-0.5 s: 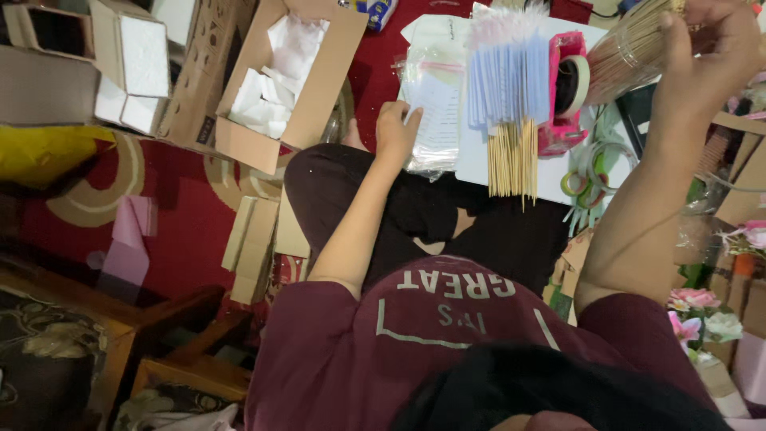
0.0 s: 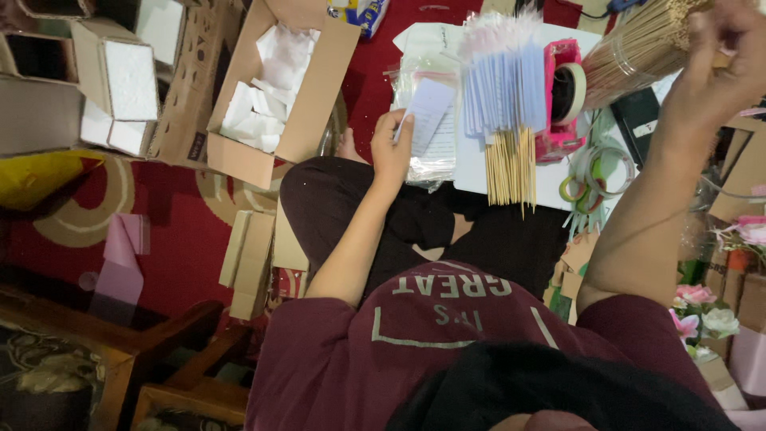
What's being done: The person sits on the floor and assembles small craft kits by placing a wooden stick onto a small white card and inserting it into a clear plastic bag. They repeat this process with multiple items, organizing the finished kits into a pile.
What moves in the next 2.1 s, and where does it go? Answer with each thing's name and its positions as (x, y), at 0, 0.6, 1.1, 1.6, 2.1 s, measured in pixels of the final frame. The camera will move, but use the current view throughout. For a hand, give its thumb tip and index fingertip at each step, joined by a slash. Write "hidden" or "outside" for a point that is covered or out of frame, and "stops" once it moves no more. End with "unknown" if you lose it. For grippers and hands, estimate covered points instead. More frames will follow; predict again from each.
small white card: (427, 114) (438, 100) (433, 96) (439, 99) (448, 101)
thin wooden stick: hidden hidden (435, 109) (452, 127) (458, 122)
left hand: (408, 119)/(413, 120) (431, 113)/(439, 108) (442, 121)/(439, 107) (451, 116)/(440, 110) (465, 127)/(459, 126)
right hand: (706, 14)/(713, 10) (575, 83)/(582, 83) (442, 93)/(455, 67) (462, 144)/(464, 144) (465, 145)/(465, 143)

